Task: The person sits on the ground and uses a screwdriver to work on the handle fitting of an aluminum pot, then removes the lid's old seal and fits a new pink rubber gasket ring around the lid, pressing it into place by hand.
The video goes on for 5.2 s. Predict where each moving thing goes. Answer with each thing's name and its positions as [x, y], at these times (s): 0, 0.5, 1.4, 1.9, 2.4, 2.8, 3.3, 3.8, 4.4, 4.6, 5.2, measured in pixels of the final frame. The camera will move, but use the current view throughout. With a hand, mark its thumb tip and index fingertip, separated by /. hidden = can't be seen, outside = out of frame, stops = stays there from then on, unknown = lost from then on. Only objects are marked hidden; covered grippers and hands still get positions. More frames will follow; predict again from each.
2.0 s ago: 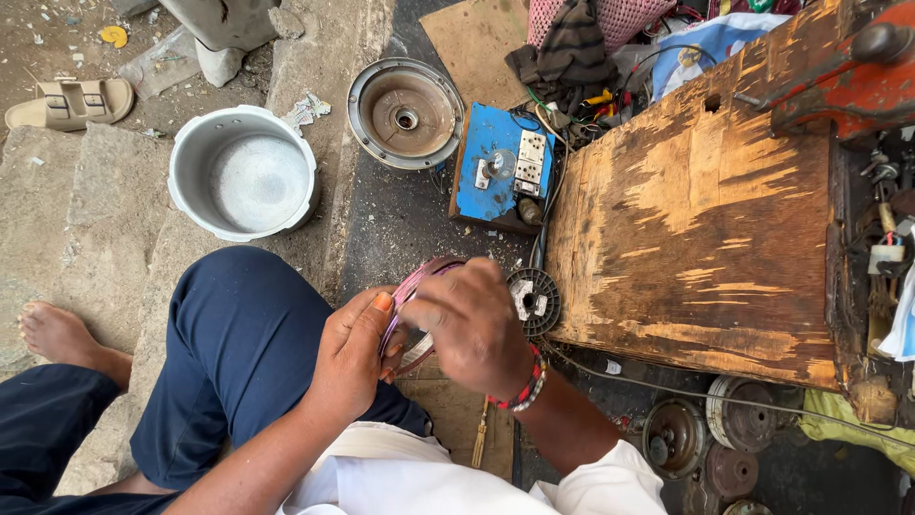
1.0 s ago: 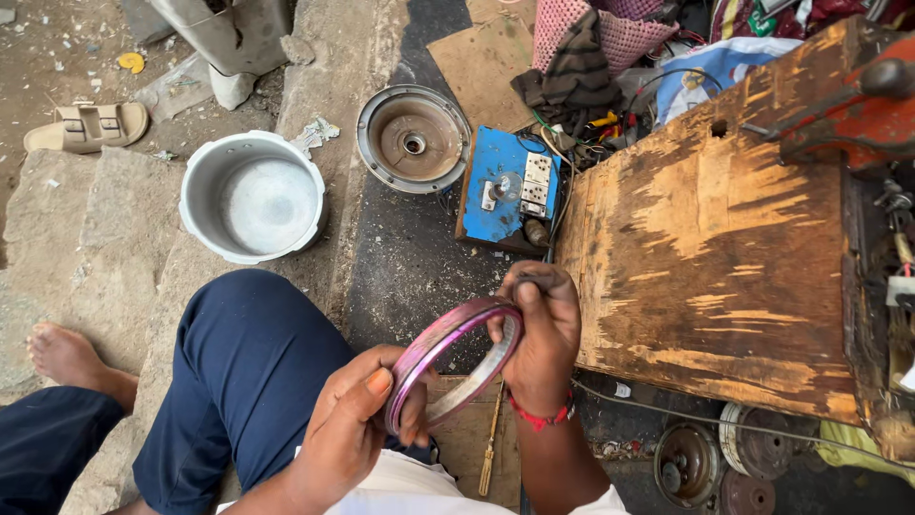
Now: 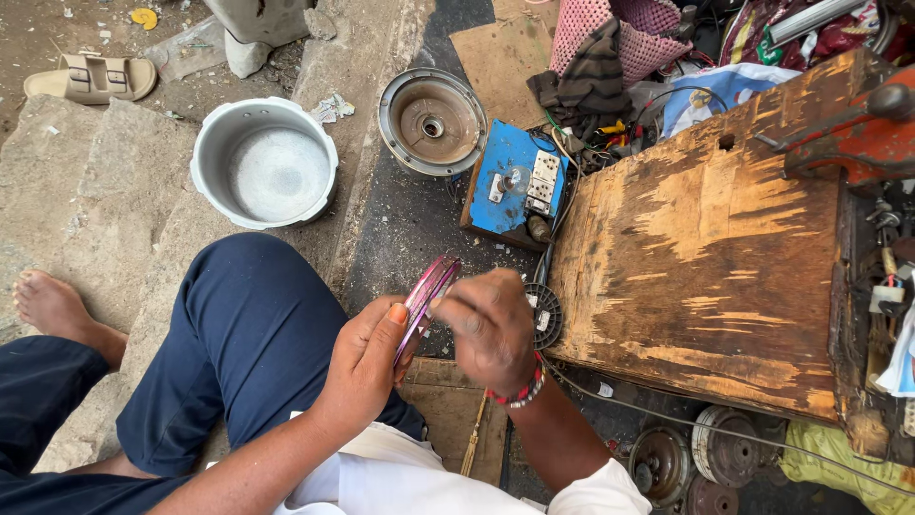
pink metallic ring: [425, 308] [426, 310] [426, 313] [421, 312] [425, 313] [469, 342] [456, 354] [434, 313] [425, 307] stops
small piece of brown sandpaper: hidden hidden hidden hidden [500, 251] [548, 270] [524, 298] [485, 264] [479, 271] stops
left hand: [397, 311]/[419, 330] [397, 314]/[421, 334] [397, 311]/[419, 336] [386, 316]/[412, 338] [364, 317]/[405, 335] [386, 369]/[432, 376] [398, 379]/[430, 378] [397, 342]/[422, 346] [394, 326]/[419, 332] [393, 327]/[418, 334] [395, 329]/[418, 340]
right hand: [447, 298]/[437, 296] [455, 292]/[447, 290] [452, 297]/[443, 295] [459, 280]/[457, 274] [488, 251]/[488, 245] [539, 278]/[541, 265] [527, 304]/[527, 294] [484, 271]/[483, 257] [480, 280]/[491, 274] [476, 279]/[485, 270] [459, 286]/[467, 270]

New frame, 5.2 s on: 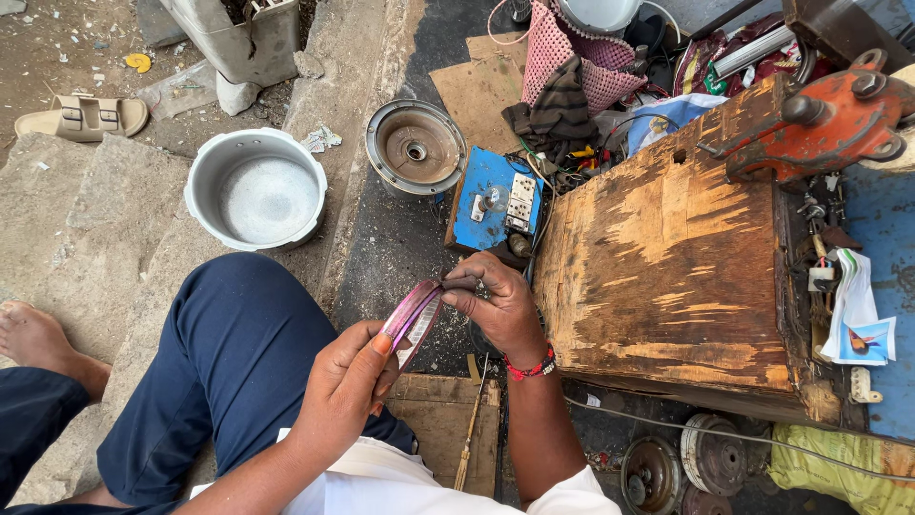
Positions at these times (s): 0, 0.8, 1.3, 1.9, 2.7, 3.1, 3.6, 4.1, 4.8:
pink metallic ring: [410, 323] [405, 307] [406, 302] [410, 304] [380, 303] [376, 304] [353, 287] [358, 283] [354, 309]
small piece of brown sandpaper: [459, 283] [450, 285] [451, 274] [448, 281] [416, 288] [442, 274] [420, 292] [464, 272] [426, 257]
left hand: [384, 339]/[406, 350] [377, 325]/[399, 334] [387, 323]/[405, 332] [392, 312]/[398, 315] [359, 292]/[380, 304] [349, 292]/[374, 306] [305, 269]/[339, 280] [296, 268]/[329, 278] [292, 306]/[322, 320]
right hand: [444, 297]/[450, 282] [447, 296]/[444, 289] [448, 279]/[443, 272] [444, 287]/[440, 276] [434, 288]/[430, 281] [455, 279]/[452, 273] [437, 297]/[434, 289] [474, 278]/[471, 273] [435, 274]/[433, 262]

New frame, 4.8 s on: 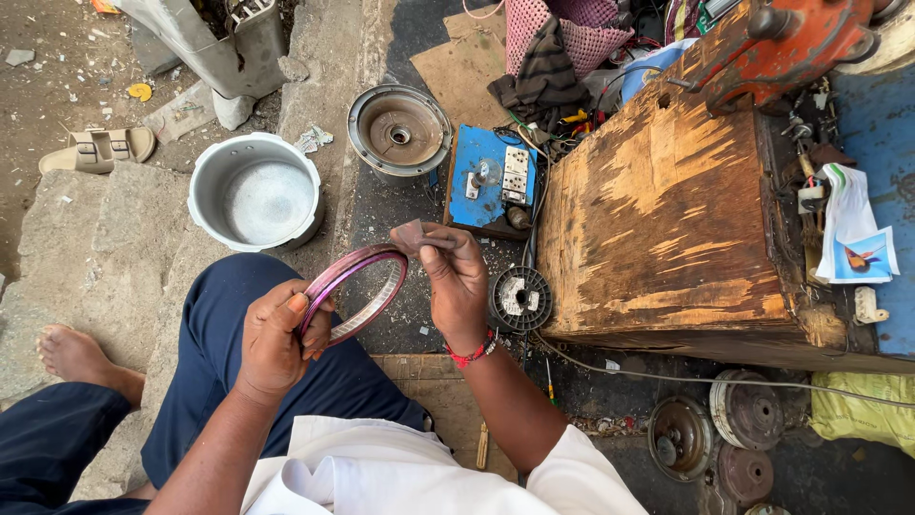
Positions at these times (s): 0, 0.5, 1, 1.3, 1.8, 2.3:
pink metallic ring: [352, 295] [344, 301] [347, 301] [353, 306] [361, 309] [331, 289]
small piece of brown sandpaper: [415, 236] [495, 219] [452, 325] [449, 342] [477, 278] [463, 302]
right hand: [424, 251]/[422, 241] [505, 227]/[500, 213] [451, 321]/[446, 319] [448, 341]/[444, 338] [482, 285]/[479, 279] [452, 297]/[454, 290]

